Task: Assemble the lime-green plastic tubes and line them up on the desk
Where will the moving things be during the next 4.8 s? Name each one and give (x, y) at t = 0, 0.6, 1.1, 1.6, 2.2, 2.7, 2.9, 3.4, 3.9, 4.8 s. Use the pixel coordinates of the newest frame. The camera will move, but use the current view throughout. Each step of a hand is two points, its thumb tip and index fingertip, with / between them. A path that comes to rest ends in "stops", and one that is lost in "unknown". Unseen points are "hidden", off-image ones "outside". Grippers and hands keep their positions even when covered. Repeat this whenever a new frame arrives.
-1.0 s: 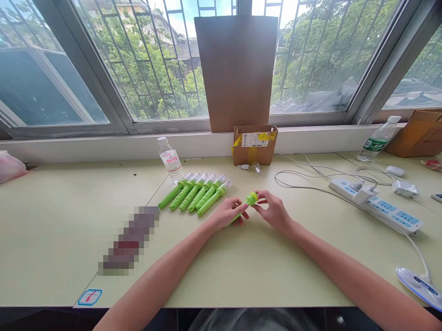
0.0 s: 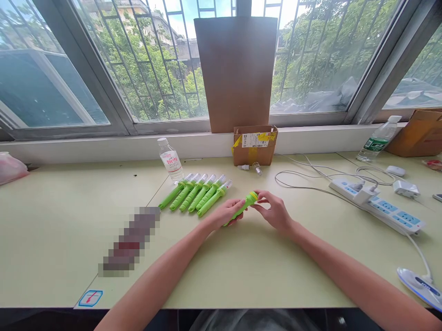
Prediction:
left hand: (247, 201)/(246, 212) (250, 206)/(246, 211) (250, 205)/(250, 213) (247, 202)/(248, 215) (251, 207)/(246, 213) (253, 214)/(244, 209) (251, 211)/(243, 211) (248, 203)/(249, 212) stops

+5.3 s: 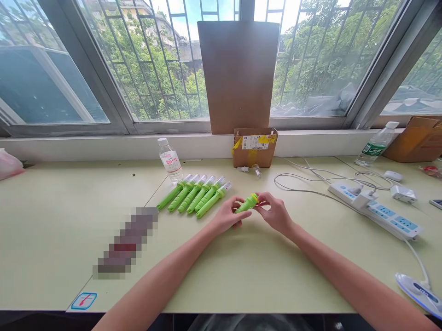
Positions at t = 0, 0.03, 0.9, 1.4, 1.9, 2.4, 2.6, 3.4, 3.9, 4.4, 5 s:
left hand: (252, 211)/(247, 205) (252, 212)/(247, 205) (248, 206)/(244, 209) (245, 204)/(246, 211) (250, 210)/(245, 205) (248, 206)/(242, 210) (246, 205)/(242, 209) (248, 209)/(242, 207) (247, 204)/(243, 211) (245, 202)/(245, 214) (249, 208)/(242, 210)

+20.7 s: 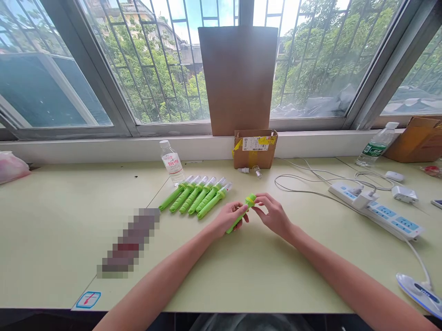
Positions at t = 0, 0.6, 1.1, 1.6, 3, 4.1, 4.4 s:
left hand: (249, 205)/(248, 213) (248, 203)/(250, 211) (252, 210)/(244, 212) (244, 200)/(247, 214) (239, 208)/(237, 206) (238, 210)/(238, 208) (241, 212)/(238, 210)
right hand: (255, 207)/(253, 204) (252, 211)/(252, 206) (255, 208)/(253, 207) (254, 208)/(254, 209) (255, 201)/(254, 199) (242, 184)/(242, 180) (242, 180)/(242, 175)

